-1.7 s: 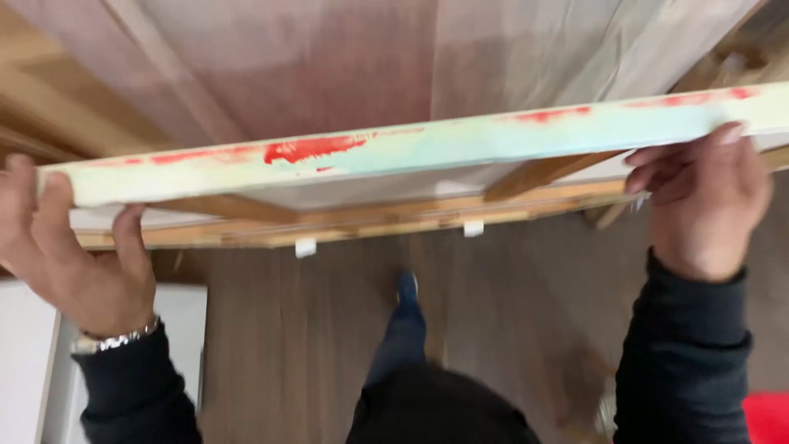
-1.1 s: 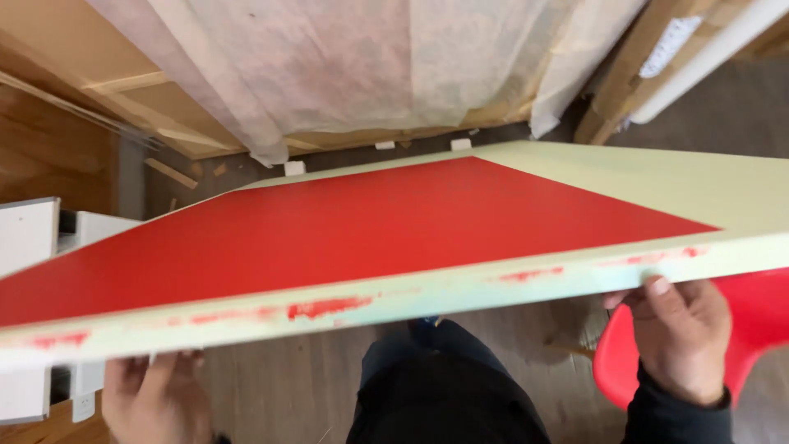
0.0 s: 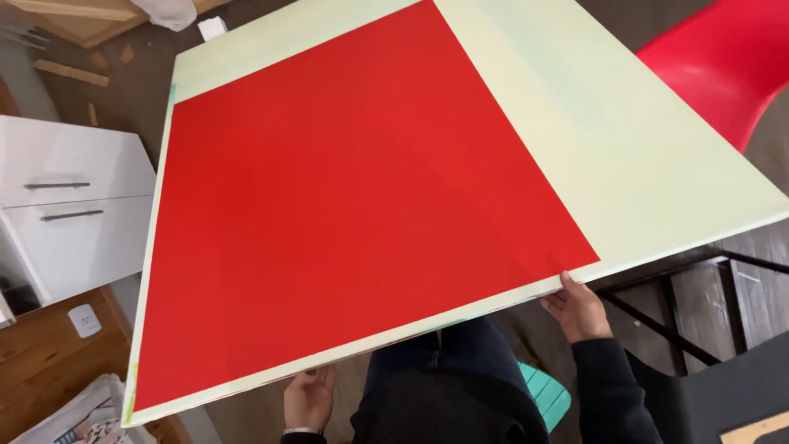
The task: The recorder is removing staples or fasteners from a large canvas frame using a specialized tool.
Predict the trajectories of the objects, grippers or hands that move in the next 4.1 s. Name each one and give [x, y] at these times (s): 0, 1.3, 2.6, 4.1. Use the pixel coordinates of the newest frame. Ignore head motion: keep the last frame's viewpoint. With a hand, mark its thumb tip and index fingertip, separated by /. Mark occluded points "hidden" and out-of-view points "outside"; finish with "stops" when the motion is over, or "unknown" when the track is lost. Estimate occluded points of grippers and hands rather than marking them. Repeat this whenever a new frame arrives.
large stretched canvas with red square painting: [388, 154] [381, 172] [365, 175] [390, 183]
left hand: [313, 374]/[308, 357] [323, 403]/[315, 383] [327, 407]/[317, 388] [360, 400]/[351, 381]
right hand: [568, 274]/[554, 271] [536, 303]/[529, 305] [534, 303]/[527, 308] [552, 309]/[549, 312]

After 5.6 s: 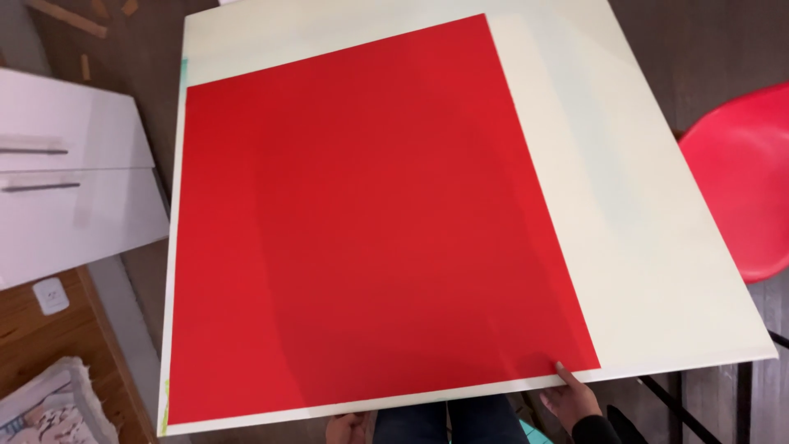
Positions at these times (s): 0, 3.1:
large stretched canvas with red square painting: [413, 191] outside
right hand: [558, 363]/[555, 364] outside/[762, 166]

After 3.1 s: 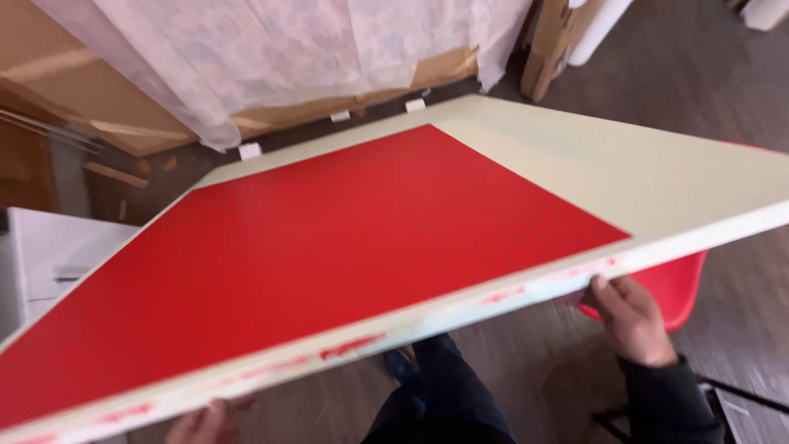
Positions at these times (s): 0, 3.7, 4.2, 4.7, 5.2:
large stretched canvas with red square painting: [376, 216] hidden hidden outside outside
right hand: [602, 278]/[578, 276] [418, 158]/[423, 167] [429, 150]/[434, 161] [430, 161]/[433, 171] [440, 157]/[444, 166]

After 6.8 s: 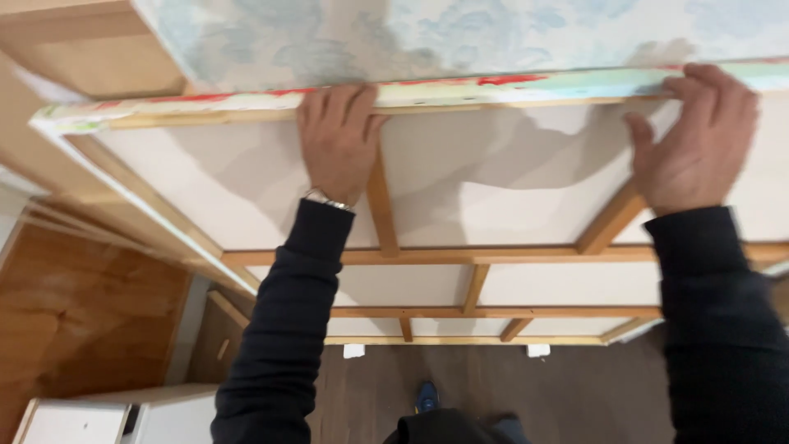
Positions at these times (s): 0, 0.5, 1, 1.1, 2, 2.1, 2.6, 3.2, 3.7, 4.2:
large stretched canvas with red square painting: [481, 259] [526, 266] [497, 285] stops
left hand: [389, 118]/[375, 91] [382, 134]/[375, 106] [436, 431]/[429, 400] outside outside outside outside outside [495, 423]/[487, 413] outside
right hand: [641, 128]/[666, 101] [549, 439]/[547, 441] outside outside outside outside outside outside outside outside

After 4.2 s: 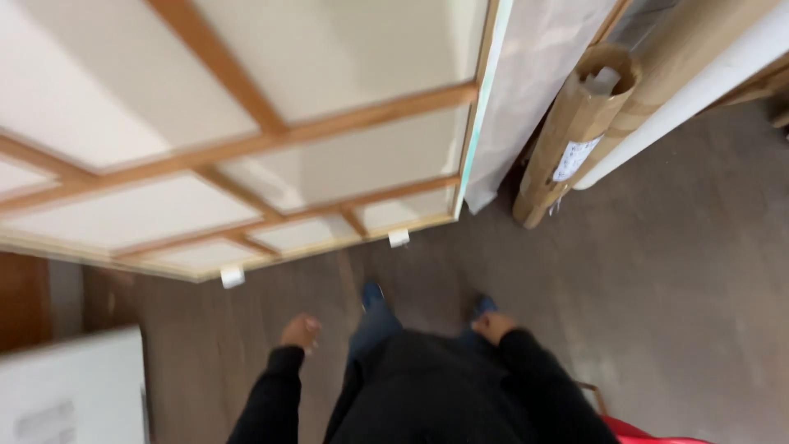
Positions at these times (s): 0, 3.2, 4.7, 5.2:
left hand: [316, 326]/[317, 327] outside unknown
right hand: [472, 326]/[482, 324] [452, 350]/[464, 348] unknown

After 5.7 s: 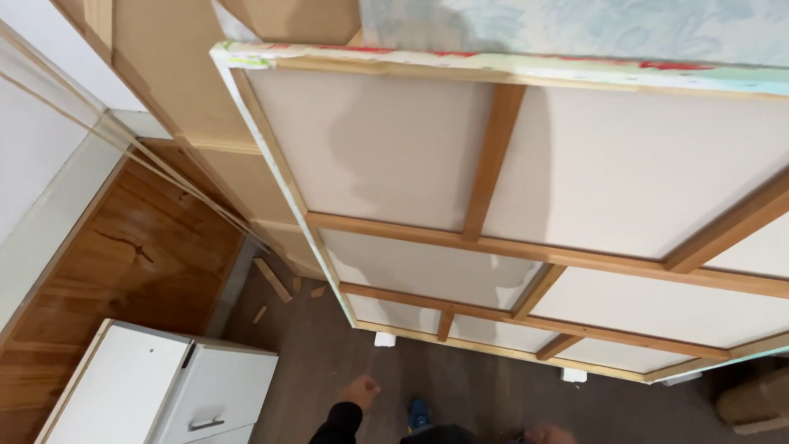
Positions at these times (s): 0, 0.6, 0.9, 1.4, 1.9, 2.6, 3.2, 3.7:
large stretched canvas with red square painting: [555, 261] [555, 261] [546, 259] [531, 254] [513, 261] [519, 261] [536, 283] [537, 287]
left hand: [381, 390]/[375, 390] outside outside outside outside outside [390, 307]/[394, 307] [387, 276]/[400, 276]
right hand: [534, 417]/[539, 421] [673, 113]/[695, 69] unknown

